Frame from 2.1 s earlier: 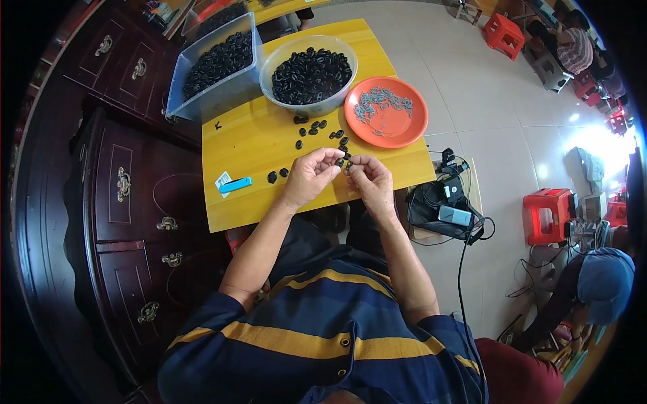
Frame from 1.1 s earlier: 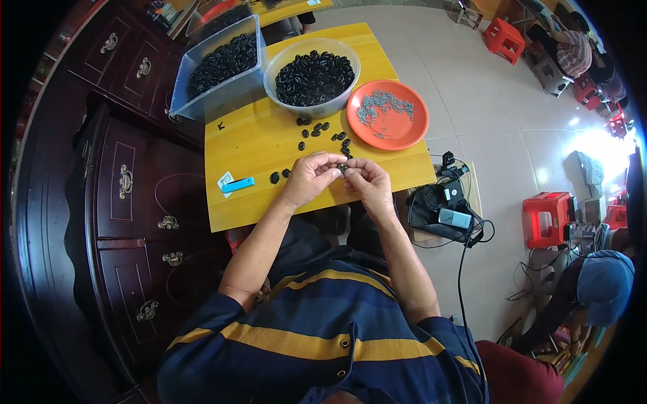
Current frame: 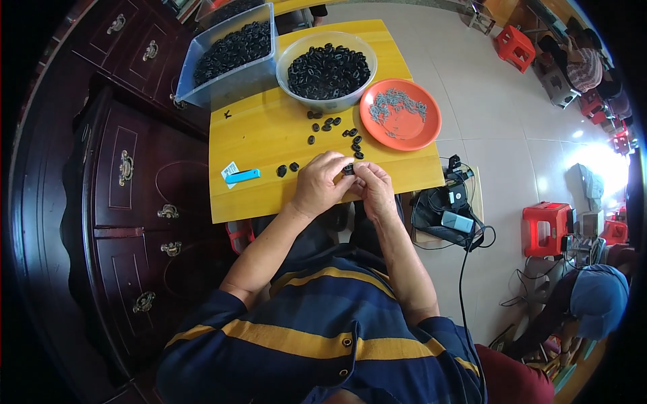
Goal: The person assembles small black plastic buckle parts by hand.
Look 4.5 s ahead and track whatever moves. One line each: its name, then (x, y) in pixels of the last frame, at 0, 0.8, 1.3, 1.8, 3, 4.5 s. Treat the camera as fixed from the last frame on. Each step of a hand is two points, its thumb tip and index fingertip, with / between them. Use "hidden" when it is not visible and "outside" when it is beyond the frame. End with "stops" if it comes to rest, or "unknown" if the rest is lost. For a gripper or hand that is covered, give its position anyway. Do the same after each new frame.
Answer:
right hand: (358, 166)/(352, 168) (353, 168)/(348, 172) (351, 169)/(345, 177) (350, 170)/(344, 177) (350, 167)/(342, 177) (368, 162)/(362, 168)

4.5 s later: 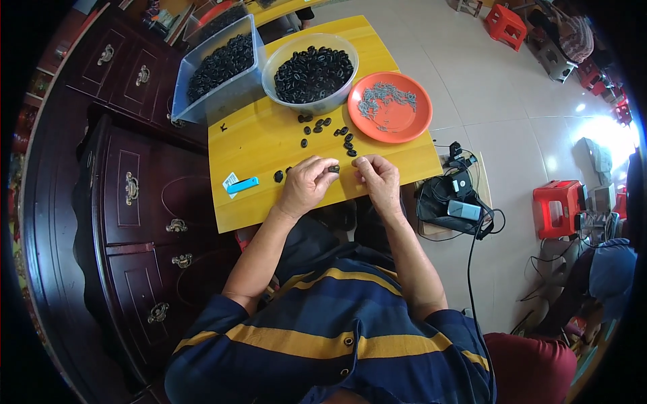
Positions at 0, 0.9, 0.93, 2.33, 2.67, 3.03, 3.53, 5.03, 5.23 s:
black plastic buckle: (334, 169) (336, 171) (336, 171) hidden hidden hidden hidden hidden (297, 166)
black plastic buckle piece: hidden hidden hidden hidden hidden (355, 143) (381, 148) (375, 150) (373, 150)
left hand: (335, 176)/(334, 164) (336, 176)/(337, 164) (336, 176)/(337, 164) (332, 144)/(330, 133) (338, 136)/(337, 132) (352, 141)/(353, 142) (378, 145)/(380, 148) (368, 140)/(371, 140) (361, 148)/(365, 144)
right hand: (361, 159)/(357, 165) (345, 168)/(339, 173) (345, 168)/(339, 173) (364, 159)/(361, 161) (363, 158)/(360, 161) (366, 155)/(366, 152) (381, 150)/(381, 151) (378, 152)/(376, 147) (376, 152)/(375, 147)

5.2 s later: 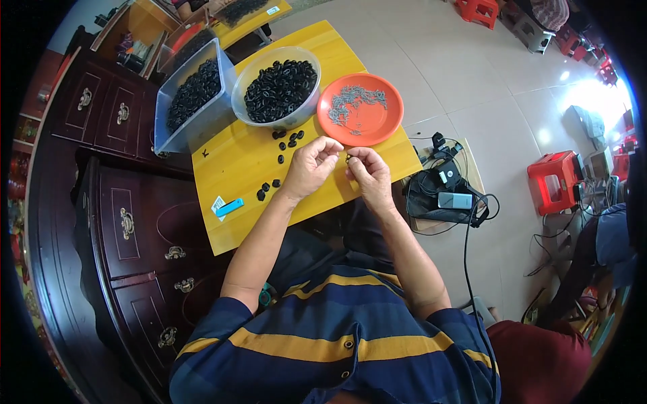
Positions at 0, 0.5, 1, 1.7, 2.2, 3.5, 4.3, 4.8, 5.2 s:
black plastic buckle piece: (349, 157) (347, 159) (346, 159) (345, 159) (350, 157) (331, 169) (322, 174) (330, 174) (323, 176)
black plastic buckle piece: hidden hidden hidden hidden (329, 162) (302, 171) (300, 177) (292, 173) (292, 176)
left hand: (336, 156)/(338, 152) (337, 158)/(338, 147) (337, 157)/(337, 147) (338, 157)/(339, 145) (326, 166)/(330, 156) (305, 176)/(304, 166) (304, 183)/(303, 172) (295, 176)/(294, 167) (296, 179)/(295, 172)
right hand: (351, 158)/(350, 153) (349, 161)/(347, 155) (348, 161)/(346, 155) (347, 161)/(346, 156) (351, 157)/(350, 153) (333, 170)/(332, 164) (324, 175)/(323, 170) (332, 173)/(331, 169) (325, 178)/(324, 174)

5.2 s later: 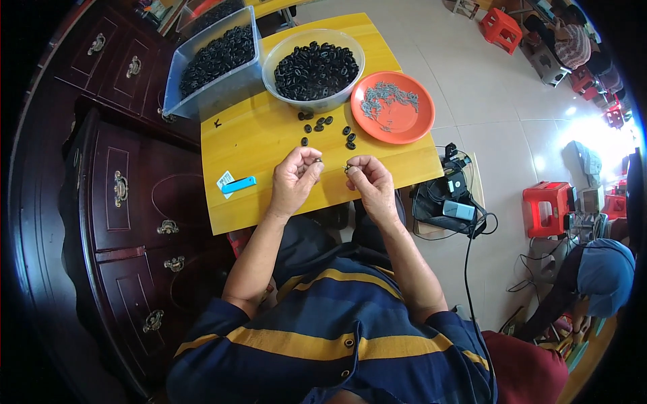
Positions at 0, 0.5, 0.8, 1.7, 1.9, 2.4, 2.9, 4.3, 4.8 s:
black plastic buckle piece: (317, 161) (329, 166) (331, 168) (333, 170) (334, 170) (335, 170) (336, 170) hidden hidden
left hand: (321, 165)/(321, 158) (328, 175)/(330, 160) (331, 176)/(333, 162) (333, 178)/(336, 163) (333, 178)/(337, 163) (334, 177)/(339, 163) (334, 177)/(339, 165) (340, 178)/(346, 166) (346, 178)/(348, 153)

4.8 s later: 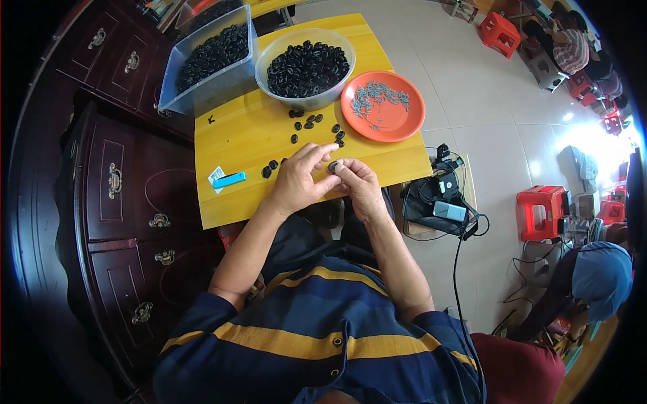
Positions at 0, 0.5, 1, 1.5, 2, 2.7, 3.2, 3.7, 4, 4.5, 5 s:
black plastic buckle piece: (334, 167) (334, 168) (328, 184) (326, 213) (324, 216) hidden hidden hidden hidden hidden hidden
left hand: (333, 174)/(336, 149) (334, 176)/(335, 159) (328, 189)/(329, 176) (325, 219)/(328, 206) (284, 183)/(278, 157) (331, 228)/(326, 203) (325, 237)/(323, 228) (284, 209)/(284, 209) (292, 208)/(290, 207) (276, 196)/(277, 194) (305, 77)/(308, 73)
right hand: (340, 165)/(334, 165) (346, 163)/(338, 166) (337, 181)/(330, 184) (338, 203)/(328, 205) (333, 202)/(315, 206) (323, 198)/(306, 201) (323, 205)/(309, 210) (263, 72)/(262, 106) (192, 25)/(203, 37) (281, 99)/(279, 104) (308, 166)/(308, 166)

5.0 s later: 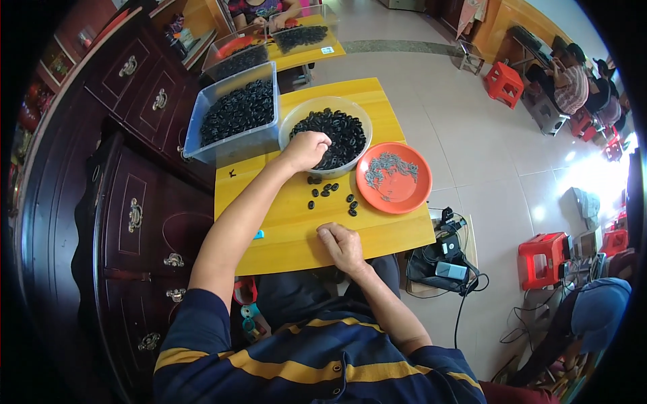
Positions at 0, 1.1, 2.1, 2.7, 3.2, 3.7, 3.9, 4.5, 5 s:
handful of black plastic parts: hidden hidden (323, 126) (337, 203) (339, 217) (333, 222) (327, 219) (333, 221) (333, 221)
left hand: (324, 145)/(328, 140) (336, 151)/(334, 146) (331, 131)/(324, 131) (345, 199)/(339, 197) (343, 213)/(341, 203) (316, 218)/(329, 205) (317, 212)/(333, 197) (310, 227)/(310, 217) (318, 221)/(320, 213)
right hand: (323, 231)/(322, 230) (320, 231)/(320, 231) (321, 230)/(320, 229) (348, 220)/(349, 208) (346, 227)/(355, 210) (351, 221)/(358, 201) (338, 213)/(341, 193) (356, 222)/(354, 211) (344, 223)/(341, 216)

